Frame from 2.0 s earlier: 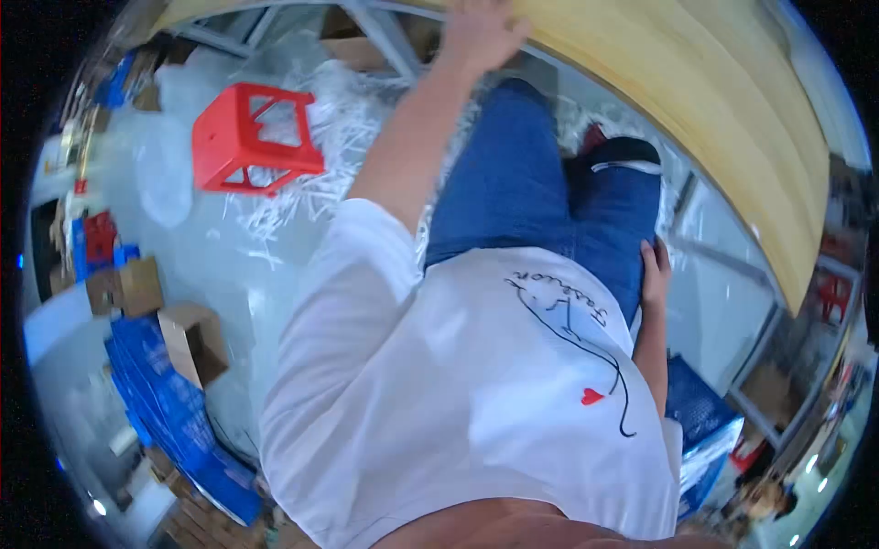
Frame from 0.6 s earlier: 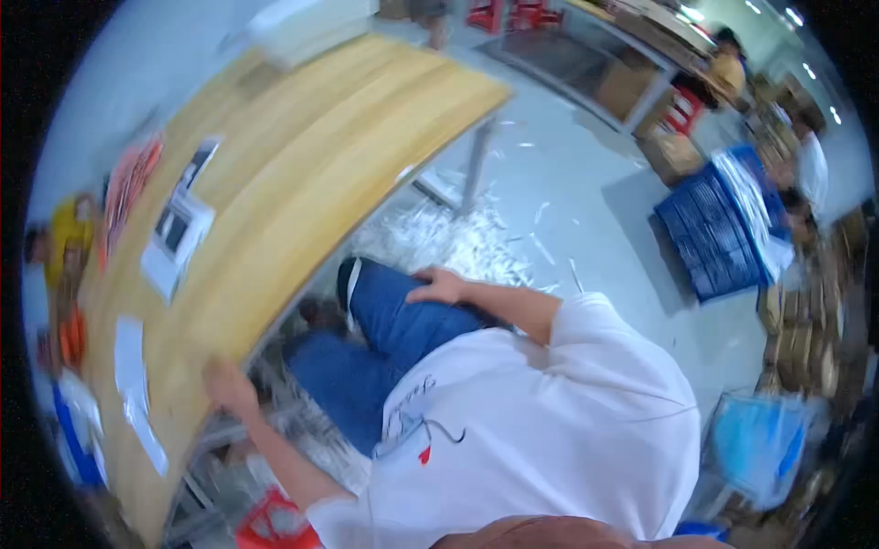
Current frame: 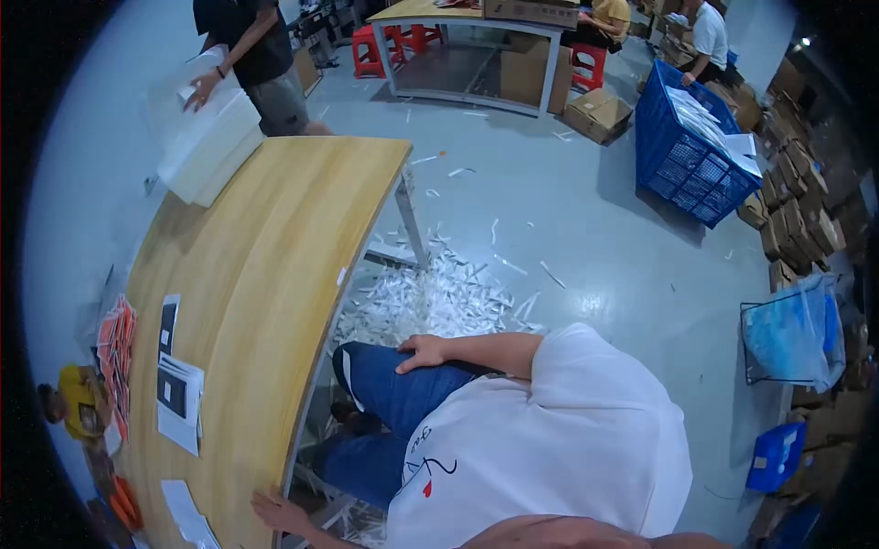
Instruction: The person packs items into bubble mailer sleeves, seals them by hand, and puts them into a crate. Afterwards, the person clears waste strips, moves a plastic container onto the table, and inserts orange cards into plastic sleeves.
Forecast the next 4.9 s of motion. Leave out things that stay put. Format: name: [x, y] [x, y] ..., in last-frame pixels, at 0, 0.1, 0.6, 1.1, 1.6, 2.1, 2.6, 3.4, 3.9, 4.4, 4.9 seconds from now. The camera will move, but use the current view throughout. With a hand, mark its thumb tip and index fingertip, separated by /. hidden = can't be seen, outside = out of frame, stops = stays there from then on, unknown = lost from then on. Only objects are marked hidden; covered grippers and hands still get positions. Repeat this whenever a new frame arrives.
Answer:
stack of white plastic tubs: [217, 151] [217, 151] [217, 151] [217, 151] [217, 151] [237, 229] [279, 261] [290, 266] [290, 252] [292, 238] [296, 243]
left hand: [271, 492]/[256, 495] [274, 494]/[258, 498] [274, 496]/[259, 498] [274, 496]/[259, 499] [275, 495]/[260, 500] [276, 497]/[262, 500] [273, 497]/[259, 499] [273, 498]/[260, 500] [247, 491]/[234, 488] unknown
right hand: [401, 368]/[402, 349] [403, 372]/[403, 354] [397, 379]/[399, 364] [353, 373]/[334, 356] [201, 267]/[179, 250] [198, 260]/[197, 247] [233, 263]/[243, 264] [250, 258]/[256, 263] stops

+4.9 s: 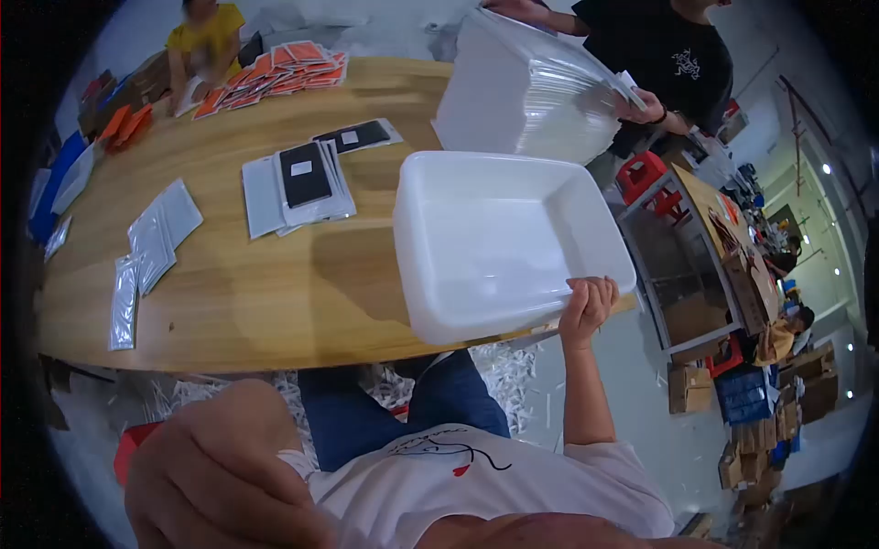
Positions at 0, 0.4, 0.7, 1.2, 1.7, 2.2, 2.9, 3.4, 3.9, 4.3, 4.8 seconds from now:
stack of white plastic tubs: [508, 244] [510, 246] [510, 245] [509, 243] [499, 238] [497, 235] [505, 239] [504, 249] [507, 247] [525, 246] [541, 248]
left hand: outside [373, 522]/[407, 489] outside/[441, 542] [505, 463]/[514, 437] [379, 339]/[381, 321] [238, 341]/[231, 331] [240, 341]/[234, 332] [244, 343]/[238, 335] [241, 343]/[234, 333] [243, 338]/[238, 330] [297, 323]/[285, 318]
right hand: [580, 285]/[569, 286] [574, 285]/[568, 284] [577, 287]/[571, 286] [576, 286]/[571, 285] [582, 285]/[571, 282] [586, 287]/[573, 285] [582, 287]/[575, 280] [582, 286]/[571, 279] [578, 286]/[573, 277] [570, 292]/[570, 286] [570, 300]/[575, 292]

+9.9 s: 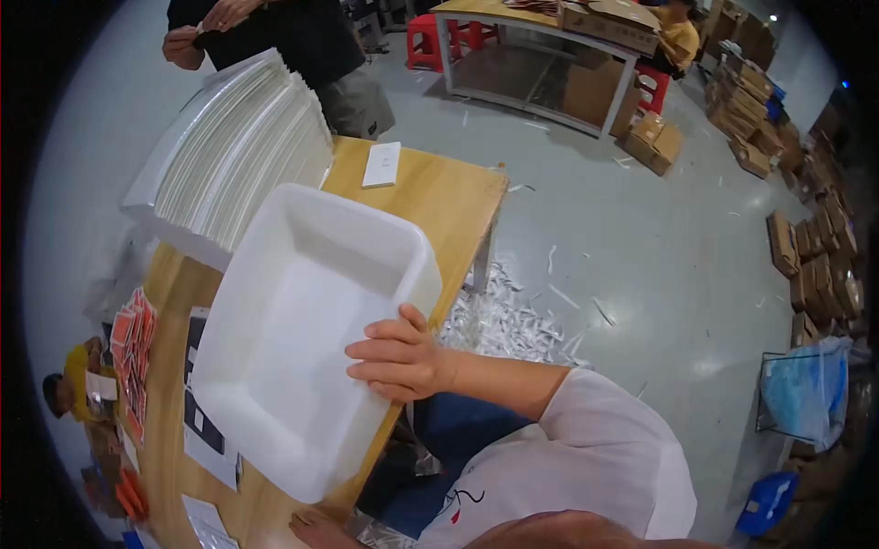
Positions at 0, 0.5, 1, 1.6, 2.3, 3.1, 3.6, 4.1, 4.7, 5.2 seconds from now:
stack of white plastic tubs: [316, 336] [315, 331] [306, 317] [308, 322] [301, 360] [287, 356] stops
left hand: [303, 514]/[299, 513] [315, 514]/[302, 515] [311, 517]/[302, 519] [310, 517]/[300, 518] [308, 516]/[299, 519] outside outside outside stops
right hand: [375, 378]/[357, 368] [379, 369]/[357, 358] [381, 365]/[356, 352] [380, 363]/[353, 349] [386, 470]/[366, 474] [296, 548]/[282, 544] [300, 547]/[286, 544] [306, 548]/[291, 541] outside/[298, 538] [305, 548]/[290, 539]

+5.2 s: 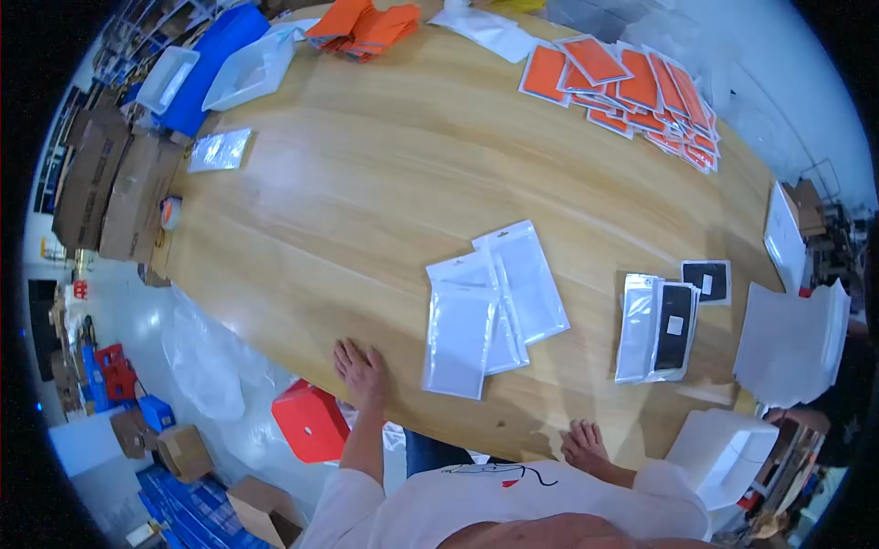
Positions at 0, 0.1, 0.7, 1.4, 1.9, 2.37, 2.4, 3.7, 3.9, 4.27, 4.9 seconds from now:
bunch of white plastic sleeves: hidden hidden [474, 31] [474, 31] [474, 31] [469, 33] [470, 33] [373, 324] [371, 304] [377, 332] [385, 345]
left hand: [371, 352]/[346, 343] [371, 352]/[346, 342] [312, 311]/[300, 288] [305, 221]/[295, 206] [304, 223]/[294, 206] [304, 224]/[294, 206] [304, 224]/[294, 207] [330, 298]/[347, 312] [325, 300]/[338, 307] [343, 328]/[346, 330] [370, 366]/[379, 359]
right hand: [564, 451]/[565, 431] [565, 450]/[564, 430] [481, 398]/[502, 376] [445, 147]/[445, 143] [491, 50]/[494, 41] [454, 47]/[461, 42] [455, 48]/[462, 44] [362, 361]/[362, 364] [377, 363]/[378, 366] [401, 370]/[405, 369] [417, 439]/[422, 440]

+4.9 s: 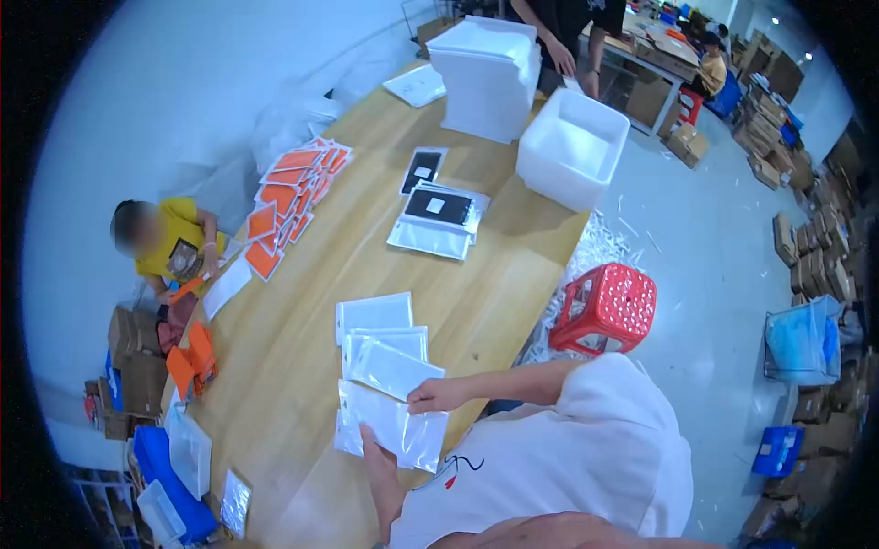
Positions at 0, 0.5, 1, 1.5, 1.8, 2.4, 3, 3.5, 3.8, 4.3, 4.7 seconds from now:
bunch of white plastic sleeves: [389, 427] [373, 436] stops
single translucent plastic sleeve: [398, 423] [360, 428] [348, 454] [334, 445] [338, 422] [365, 420] [386, 446] [394, 450] [407, 439] [406, 418] [381, 421]
left hand: [364, 426]/[370, 422] [354, 454]/[344, 440] [348, 481]/[339, 466] [344, 466]/[343, 460] [341, 458]/[341, 451] [347, 453]/[352, 447] [345, 457]/[349, 457] [360, 464]/[361, 469] [366, 452]/[367, 459] [373, 432]/[363, 449] [375, 426]/[376, 431]
right hand: [414, 410]/[424, 409] [373, 429]/[383, 437] [351, 454]/[360, 462] [338, 450]/[348, 457] [337, 447]/[350, 450] [342, 446]/[360, 445] [352, 445]/[363, 437] [359, 448]/[367, 441] [362, 433]/[370, 428] [366, 395]/[368, 374] [379, 408]/[387, 409]

